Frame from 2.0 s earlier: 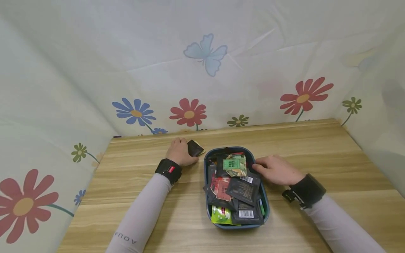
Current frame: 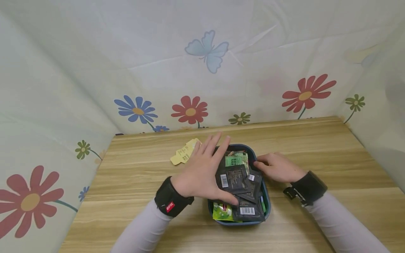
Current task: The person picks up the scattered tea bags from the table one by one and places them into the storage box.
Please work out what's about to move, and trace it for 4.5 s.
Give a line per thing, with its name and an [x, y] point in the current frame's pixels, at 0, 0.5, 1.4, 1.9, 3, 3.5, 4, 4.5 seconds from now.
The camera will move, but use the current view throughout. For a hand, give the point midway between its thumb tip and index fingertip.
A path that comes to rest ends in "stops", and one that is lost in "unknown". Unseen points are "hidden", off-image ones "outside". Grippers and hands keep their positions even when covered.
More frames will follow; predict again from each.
yellow tea bag packet: [187, 151] [187, 151] [195, 146] [194, 147] [233, 156] [231, 170] stops
left hand: [235, 166] [195, 143] [195, 148] [194, 148] [231, 157] [233, 157] [197, 151] [180, 151]

